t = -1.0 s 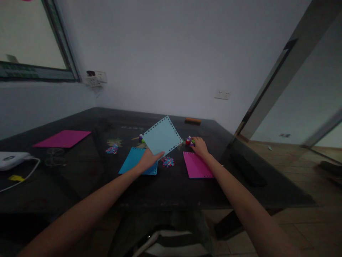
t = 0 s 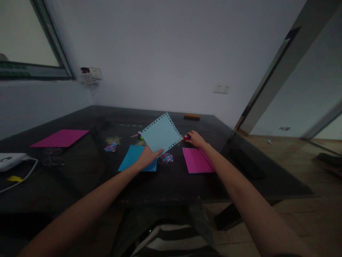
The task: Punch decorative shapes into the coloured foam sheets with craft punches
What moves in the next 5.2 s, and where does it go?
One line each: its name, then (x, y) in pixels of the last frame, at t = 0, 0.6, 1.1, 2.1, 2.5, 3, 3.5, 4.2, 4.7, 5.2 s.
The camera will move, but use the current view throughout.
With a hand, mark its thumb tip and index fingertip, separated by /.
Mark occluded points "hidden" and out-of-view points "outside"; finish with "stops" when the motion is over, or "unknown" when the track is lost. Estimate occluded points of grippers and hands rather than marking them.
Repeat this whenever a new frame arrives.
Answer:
light blue foam sheet: (161, 133) (173, 137) (199, 140) (205, 148) (203, 157) (203, 158) stops
left hand: (163, 149)/(160, 140) (169, 151)/(169, 149) (190, 153)/(187, 157) (184, 149)/(184, 149) (187, 161)/(189, 156) (190, 166)/(190, 158) (190, 167)/(190, 158) (190, 167)/(190, 159) stops
right hand: (186, 141)/(186, 136) (203, 141)/(201, 140) (218, 136)/(210, 141) (213, 149)/(214, 143) (210, 155)/(209, 148) (210, 155)/(209, 148) (209, 156)/(208, 148) (211, 157)/(210, 152) stops

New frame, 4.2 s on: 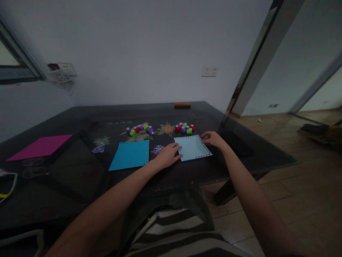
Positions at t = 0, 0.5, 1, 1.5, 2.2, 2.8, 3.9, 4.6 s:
bright blue foam sheet: (130, 154) (130, 154) (130, 154) (130, 154) (130, 154) (131, 154) (131, 152) (130, 144)
left hand: (182, 155)/(182, 148) (182, 153)/(183, 146) (182, 153)/(183, 146) (180, 146)/(182, 141) (132, 146)/(133, 139) (132, 151)/(130, 142) (127, 143)/(124, 137) (125, 142)/(126, 143)
right hand: (202, 142)/(201, 138) (202, 142)/(201, 138) (201, 142)/(200, 138) (202, 139)/(202, 136) (145, 143)/(145, 138) (140, 152)/(142, 140) (141, 151)/(143, 138) (143, 138)/(144, 135)

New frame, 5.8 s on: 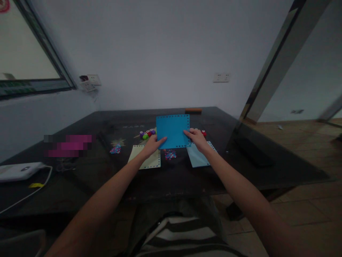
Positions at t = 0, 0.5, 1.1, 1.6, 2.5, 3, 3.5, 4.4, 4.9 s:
bright blue foam sheet: (173, 131) (174, 130) (176, 131) (179, 130) (184, 127) (183, 127) (183, 126) (183, 123) (183, 122)
purple craft punch: (162, 134) (162, 134) (162, 134) (162, 134) (163, 138) (162, 137) (162, 135) (171, 142) (172, 141)
left hand: (167, 138)/(166, 140) (168, 139)/(164, 145) (168, 140)/(166, 145) (170, 140)/(169, 148) (165, 137)/(164, 133) (163, 139)/(164, 135) (168, 139)/(166, 133) (172, 142)/(172, 140) (172, 139)/(171, 137)
right hand: (183, 131)/(186, 137) (183, 132)/(182, 135) (181, 138)/(181, 136) (184, 136)/(185, 135) (188, 133)/(189, 133) (187, 134)/(190, 136) (187, 133)/(188, 133) (185, 131)/(186, 128) (185, 131)/(186, 128)

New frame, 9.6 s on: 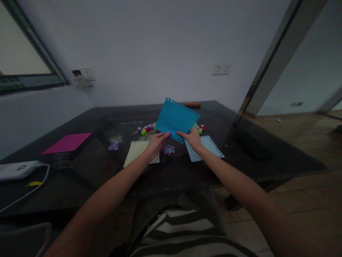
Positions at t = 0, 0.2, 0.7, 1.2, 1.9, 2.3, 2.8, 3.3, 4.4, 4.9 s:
purple craft punch: (168, 134) (168, 134) (168, 134) (168, 134) (168, 135) (168, 135) (169, 135) (170, 135) (165, 140) (161, 133)
left hand: (169, 133)/(169, 136) (169, 133)/(170, 136) (169, 133)/(169, 136) (169, 133)/(170, 135) (170, 133)/(170, 136) (170, 133)/(170, 135) (170, 133)/(171, 135) (172, 135)/(171, 137) (169, 142)/(167, 143) (163, 134)/(164, 134)
right hand: (177, 132)/(178, 126) (177, 132)/(178, 127) (177, 132)/(178, 127) (177, 132)/(179, 128) (177, 132)/(179, 127) (177, 132)/(179, 127) (177, 131)/(179, 127) (178, 131)/(179, 128) (178, 131)/(180, 127) (184, 124)/(183, 127)

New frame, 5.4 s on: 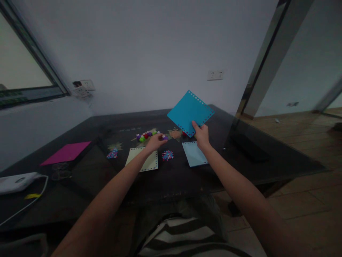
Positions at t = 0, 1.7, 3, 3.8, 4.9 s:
bright blue foam sheet: (191, 114) (181, 126) (201, 148) (201, 150) (200, 153)
right hand: (192, 121)/(190, 122) (188, 129)/(188, 129) (210, 143)/(210, 138) (209, 145)/(209, 140) (210, 145)/(209, 142)

